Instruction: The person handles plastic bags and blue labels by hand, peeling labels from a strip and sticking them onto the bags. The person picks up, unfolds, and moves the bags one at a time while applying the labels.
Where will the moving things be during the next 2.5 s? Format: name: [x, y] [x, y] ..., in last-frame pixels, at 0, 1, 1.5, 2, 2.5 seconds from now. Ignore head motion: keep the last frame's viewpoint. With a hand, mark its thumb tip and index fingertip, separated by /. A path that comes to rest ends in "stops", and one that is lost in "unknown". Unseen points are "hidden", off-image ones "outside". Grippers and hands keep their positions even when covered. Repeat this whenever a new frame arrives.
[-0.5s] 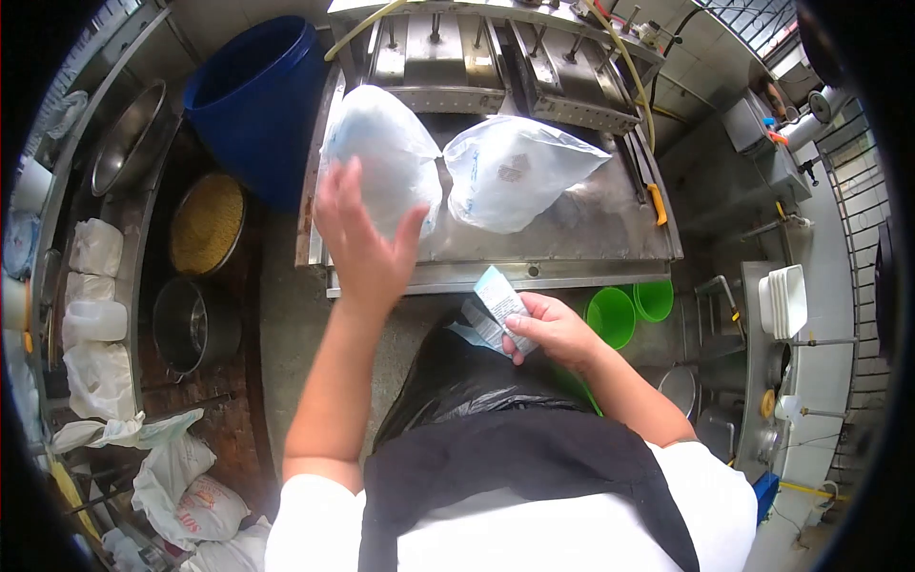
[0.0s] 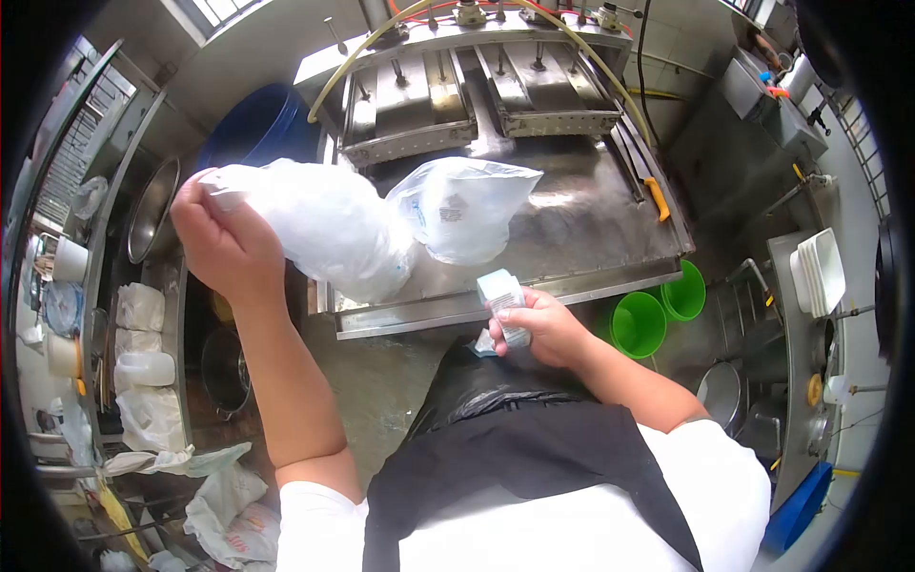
blue and white label strip: [502, 307] [379, 278] [390, 266] [416, 262] [536, 266]
clear outer plastic bag: [315, 222] [274, 222] [222, 230] [346, 301] [484, 329]
plastic-wrapped white stack: [340, 232] [323, 228] [321, 231] [338, 225] [338, 225]
left hand: [216, 181]/[213, 166] [158, 216]/[166, 212] [113, 246]/[120, 240] [337, 362]/[349, 355] [403, 296]/[400, 266]
right hand: [502, 314]/[487, 302] [342, 250]/[349, 256] [356, 225]/[365, 245] [408, 254]/[392, 265] [527, 287]/[515, 289]

